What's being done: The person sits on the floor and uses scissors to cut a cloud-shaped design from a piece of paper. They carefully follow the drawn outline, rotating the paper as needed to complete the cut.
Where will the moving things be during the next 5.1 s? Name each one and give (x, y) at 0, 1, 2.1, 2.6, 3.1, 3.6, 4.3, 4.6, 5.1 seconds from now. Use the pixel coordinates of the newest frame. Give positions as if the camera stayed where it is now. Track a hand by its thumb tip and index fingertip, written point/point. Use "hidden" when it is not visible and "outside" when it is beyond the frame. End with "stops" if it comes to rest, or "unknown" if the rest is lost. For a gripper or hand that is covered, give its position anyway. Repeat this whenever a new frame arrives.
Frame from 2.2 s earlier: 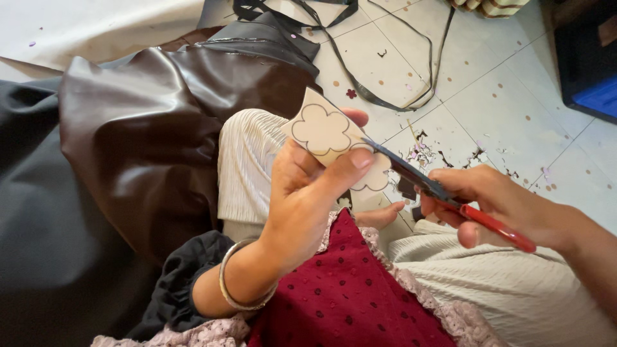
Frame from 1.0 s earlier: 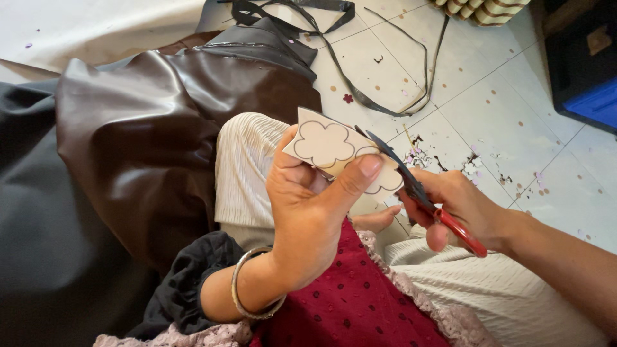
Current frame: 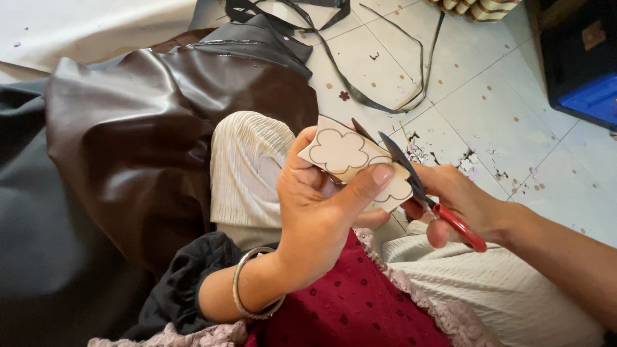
red-handled scissors: (427, 200) (429, 196) (436, 192) (439, 193) (439, 196) (437, 185) (438, 179) stops
paper with cloud outlines: (359, 166) (362, 164) (365, 172) (368, 168) (372, 178) (379, 150) (391, 131) (393, 134) (396, 140)
left hand: (381, 169)/(354, 136) (383, 167)/(358, 129) (388, 177)/(365, 115) (382, 178)/(367, 111) (387, 184)/(369, 98) (387, 163)/(371, 93) (386, 157)/(378, 156) (388, 158)/(379, 166) (389, 165)/(381, 172)
right hand: (449, 236)/(398, 201) (456, 232)/(401, 204) (422, 205)/(432, 200) (420, 210)/(438, 204) (425, 231)/(432, 198) (425, 219)/(440, 198) (429, 217)/(422, 185) (428, 224)/(424, 187) (424, 221)/(429, 188)

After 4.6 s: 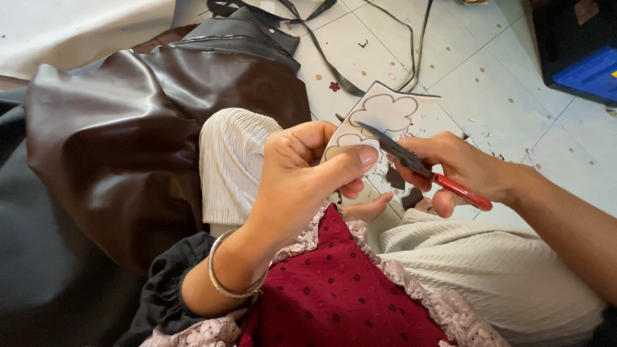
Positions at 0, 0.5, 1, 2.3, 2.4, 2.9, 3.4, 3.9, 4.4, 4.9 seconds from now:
paper with cloud outlines: (371, 126) (375, 132) (376, 136) (391, 101) (382, 107) (378, 123) (379, 104) (386, 115) (383, 123) (382, 128)
left hand: (367, 151)/(359, 159) (368, 158)/(361, 166) (364, 165)/(358, 172) (377, 131)/(377, 125) (376, 136)/(379, 133) (362, 148)/(365, 157) (359, 125)/(370, 139) (362, 136)/(374, 153) (358, 140)/(367, 158) (358, 138)/(360, 163)
right hand: (414, 215)/(411, 178) (411, 212)/(416, 179) (409, 186)/(415, 182) (452, 191)/(426, 183) (454, 196)/(421, 190) (408, 208)/(402, 185) (448, 193)/(417, 188) (417, 201)/(422, 186) (408, 204)/(406, 184) (413, 208)/(429, 191)

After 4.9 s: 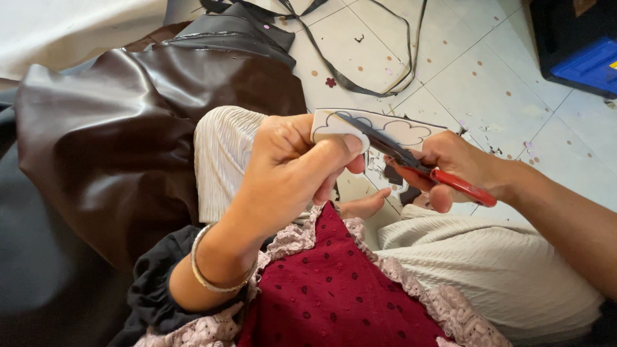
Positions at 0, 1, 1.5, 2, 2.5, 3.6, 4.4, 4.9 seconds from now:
paper with cloud outlines: (374, 128) (378, 98) (383, 94) (381, 98) (381, 100) (384, 122) (387, 111) (375, 122)
left hand: (351, 139)/(353, 163) (339, 121)/(316, 66) (356, 138)/(342, 91) (355, 126)/(344, 93) (356, 131)/(344, 96) (358, 146)/(346, 87) (378, 142)/(360, 123) (362, 136)/(357, 133)
right hand: (409, 206)/(425, 189) (457, 189)/(406, 190) (467, 191)/(420, 192) (456, 199)/(425, 193) (449, 204)/(425, 190) (421, 197)/(406, 180) (416, 205)/(425, 191) (398, 181)/(395, 174)

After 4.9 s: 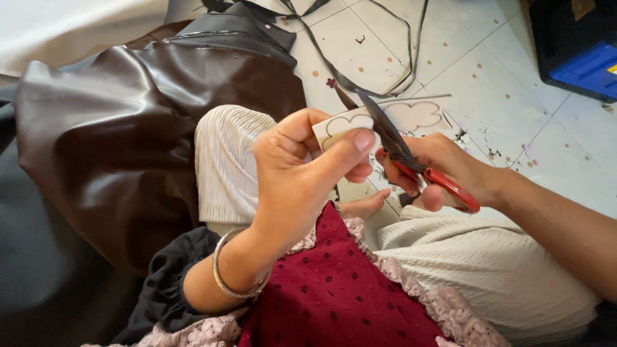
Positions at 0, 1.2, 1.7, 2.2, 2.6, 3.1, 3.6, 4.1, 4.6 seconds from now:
paper with cloud outlines: (372, 123) (372, 130) (376, 136) (378, 139) (378, 139) (371, 141) (367, 139) (364, 124) (353, 127)
left hand: (359, 137)/(354, 135) (365, 144)/(355, 145) (372, 151)/(360, 153) (372, 155)/(364, 154) (373, 156)/(366, 152) (360, 156)/(360, 149) (366, 149)/(352, 158) (310, 116)/(350, 117) (348, 140)/(344, 139)
right hand: (396, 182)/(393, 175) (404, 202)/(417, 183) (431, 210)/(413, 190) (400, 170)/(416, 188) (404, 161)/(416, 187) (403, 173)/(396, 181) (405, 186)/(419, 195) (418, 198)/(414, 181) (406, 200)/(412, 189)

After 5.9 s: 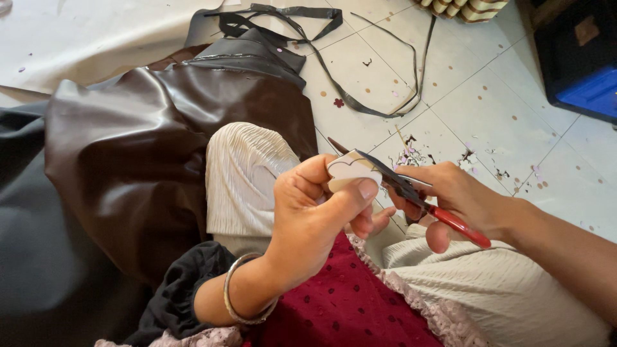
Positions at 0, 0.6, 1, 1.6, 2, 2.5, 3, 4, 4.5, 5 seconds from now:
paper with cloud outlines: (362, 170) (360, 166) (361, 172) (356, 153) (364, 161) (368, 166) (373, 165) (367, 173) (370, 177) (370, 184)
left hand: (368, 185)/(365, 188) (356, 178)/(352, 187) (360, 179)/(352, 192) (348, 156)/(342, 164) (358, 173)/(354, 176) (366, 175)/(367, 179) (364, 175)/(369, 183) (364, 182)/(359, 187) (362, 172)/(357, 169) (362, 175)/(355, 179)
right hand: (415, 234)/(408, 210) (405, 231)/(415, 212) (443, 273)/(416, 212) (403, 224)/(411, 213) (448, 232)/(409, 216) (460, 230)/(429, 222) (451, 229)/(414, 216) (411, 229)/(412, 211) (429, 247)/(428, 215) (417, 229)/(433, 217)

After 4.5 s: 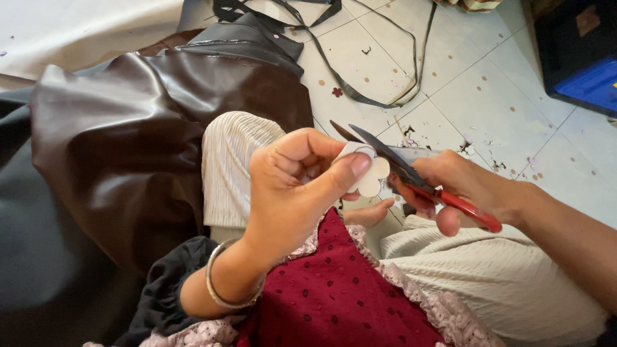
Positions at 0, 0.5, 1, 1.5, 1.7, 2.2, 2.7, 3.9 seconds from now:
paper with cloud outlines: (368, 166) (368, 173) (368, 153) (369, 161) (368, 159) (369, 168) (367, 164) (368, 181)
left hand: (359, 160)/(354, 157) (360, 163)/(352, 168) (358, 151)/(358, 150) (368, 167)/(367, 169) (366, 163)/(366, 165) (375, 173)/(367, 179) (368, 166)/(356, 170) (370, 167)/(368, 163)
right hand: (430, 239)/(428, 206) (417, 221)/(433, 207) (402, 214)/(427, 200) (454, 218)/(430, 203) (466, 216)/(427, 200) (469, 223)/(433, 208) (470, 206)/(428, 214) (430, 187)/(424, 211)

